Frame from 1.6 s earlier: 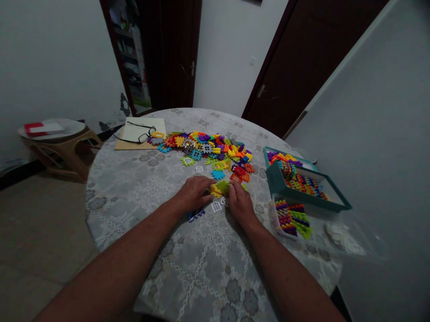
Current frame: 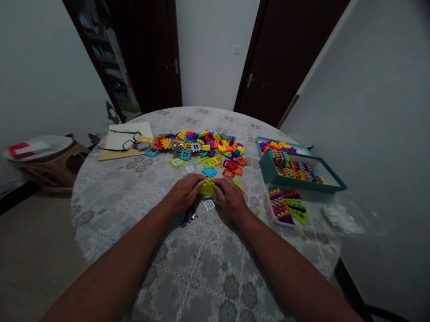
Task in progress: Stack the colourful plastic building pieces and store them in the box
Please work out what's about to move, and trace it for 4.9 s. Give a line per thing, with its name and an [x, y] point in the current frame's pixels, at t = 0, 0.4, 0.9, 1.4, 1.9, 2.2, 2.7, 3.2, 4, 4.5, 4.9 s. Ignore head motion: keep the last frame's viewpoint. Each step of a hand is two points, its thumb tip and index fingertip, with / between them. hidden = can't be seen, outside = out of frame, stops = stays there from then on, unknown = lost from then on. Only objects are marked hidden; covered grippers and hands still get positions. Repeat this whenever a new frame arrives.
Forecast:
red square piece: hidden hidden hidden [227, 177] [221, 187] [222, 187] hidden hidden hidden hidden hidden
dark red square piece: [231, 166] [231, 166] [231, 166] [231, 166] [231, 166] [231, 166] [231, 166] [231, 166] [222, 181] [220, 181] [214, 186]
left hand: [202, 184]/[207, 183] [205, 191]/[210, 187] [202, 193]/[207, 191] [200, 192]/[206, 190] [200, 191]/[206, 188] [200, 191]/[206, 189] [203, 189]/[206, 187] [201, 190]/[207, 186] [200, 192]/[206, 189] stops
right hand: [215, 187]/[210, 183] [213, 190]/[210, 187] [231, 180]/[229, 179] [233, 184]/[231, 179] [226, 193]/[225, 191] [226, 188]/[221, 181] [219, 186]/[214, 184] [218, 187]/[210, 182] [223, 185]/[223, 181] [224, 182]/[219, 180] [220, 185]/[216, 183]

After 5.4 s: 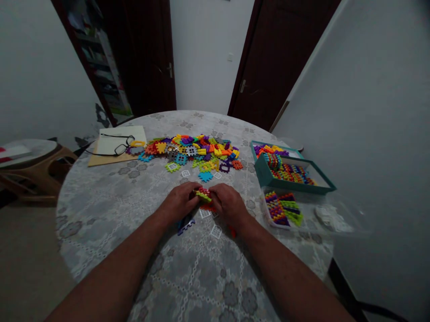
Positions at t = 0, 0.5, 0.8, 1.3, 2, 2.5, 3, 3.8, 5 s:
stack of green and yellow square pieces: [203, 195] [204, 194] [204, 194] [203, 193] [204, 192] [204, 191] [208, 191] [209, 189] [221, 182]
left hand: [198, 197]/[203, 190] [199, 197]/[203, 192] [200, 197]/[205, 188] [201, 195]/[205, 192] [199, 194]/[204, 186] [198, 191]/[203, 179] [202, 194]/[208, 180] [200, 193]/[207, 182] [200, 188]/[203, 178]
right hand: [211, 195]/[206, 194] [238, 187]/[229, 179] [225, 195]/[223, 187] [224, 190]/[221, 190] [217, 189]/[209, 186] [211, 199]/[204, 184] [207, 196]/[203, 185] [207, 195]/[204, 188] [224, 184]/[222, 179]

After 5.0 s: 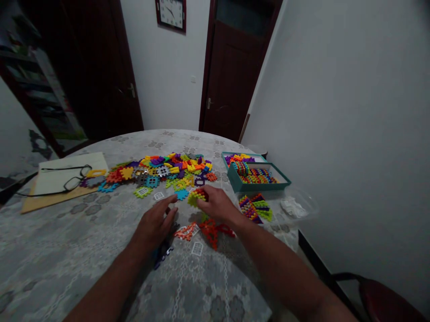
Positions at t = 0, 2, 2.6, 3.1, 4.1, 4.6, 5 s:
blue triangle piece: hidden [156, 244] [154, 245] [160, 237] [170, 223] stops
red triangle piece: [226, 231] [226, 231] hidden hidden [204, 207] [199, 209] [187, 212]
purple triangle piece: [163, 257] [163, 257] [165, 251] [176, 225] [186, 214] stops
orange triangle piece: [210, 234] [210, 234] hidden hidden [196, 206] [197, 201] [197, 201]
orange triangle piece: [186, 233] [186, 233] [186, 233] [187, 213] hidden hidden hidden
grey triangle piece: hidden [172, 227] [172, 227] [171, 206] [181, 201] stops
orange square frame piece: hidden hidden [153, 231] [161, 226] [177, 216] stops
left hand: [176, 209]/[179, 198] [162, 204]/[166, 199] [166, 259]/[158, 217] [183, 234]/[180, 212] [178, 223]/[176, 209] [166, 238]/[169, 226] [163, 232]/[167, 227]

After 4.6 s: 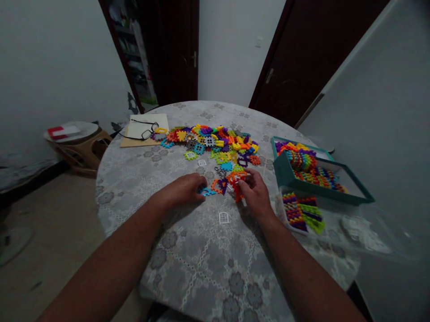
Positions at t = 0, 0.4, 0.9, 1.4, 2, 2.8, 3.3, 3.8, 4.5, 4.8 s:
blue triangle piece: [208, 191] [207, 189] [210, 189] [215, 193] [215, 194] stops
red triangle piece: [236, 186] [225, 184] [213, 191] [212, 197] [214, 197] [216, 199] [217, 202] hidden hidden hidden
orange triangle piece: [236, 177] [236, 177] [236, 177] [236, 177] [236, 177] [239, 185] [227, 190] [218, 193] hidden hidden
orange triangle piece: hidden hidden hidden hidden hidden [238, 178] [238, 178] [238, 178] [235, 185] [226, 186]
left hand: [201, 199]/[205, 190] [200, 193]/[204, 190] [207, 193]/[207, 193] [208, 196]/[210, 195] [207, 196]/[208, 193] [210, 199]/[211, 196] stops
right hand: [239, 181]/[241, 174] [231, 186]/[232, 185] [219, 195]/[219, 196] [226, 192]/[228, 188] [228, 192]/[224, 193] [241, 196]/[244, 196] [235, 195]/[229, 192] [229, 195]/[220, 186] [240, 188]/[239, 188] [235, 190]/[229, 187]

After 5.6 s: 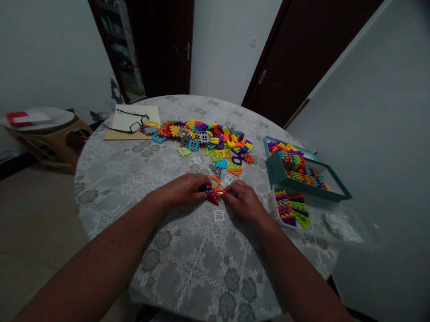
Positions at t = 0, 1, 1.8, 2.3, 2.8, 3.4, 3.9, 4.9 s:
blue triangle piece: [212, 195] [210, 193] [211, 194] [213, 191] [213, 191] [209, 191] [210, 190] [313, 219]
right hand: [225, 194]/[223, 195] [220, 196]/[211, 192] [218, 174]/[223, 173] [219, 183]/[217, 182] [220, 197]/[214, 192] [211, 199]/[208, 186] [209, 198]/[210, 187] [321, 226]/[315, 218]

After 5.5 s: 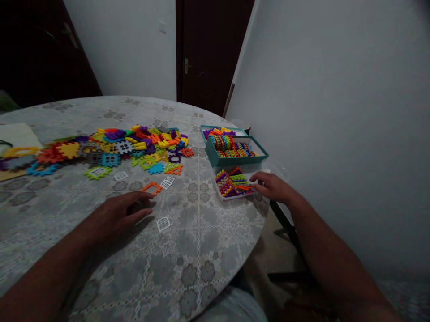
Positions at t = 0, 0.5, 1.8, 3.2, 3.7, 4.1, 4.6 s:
orange square frame piece: [152, 190] [152, 190] [144, 200] [145, 199] [140, 197] [141, 197] [144, 197]
orange square piece: [173, 170] [173, 170] [173, 170] [173, 170] [173, 172] [176, 174] [150, 189]
left hand: [150, 210]/[152, 200] [127, 193]/[130, 187] [141, 198]/[143, 192] [140, 198]/[142, 194] [133, 196]/[134, 196] stops
right hand: [253, 186]/[249, 183] [241, 186]/[235, 186] [169, 186]/[172, 181] [172, 186]/[169, 181] [179, 175]/[178, 165] [181, 176]/[179, 174] [156, 181]/[155, 182]

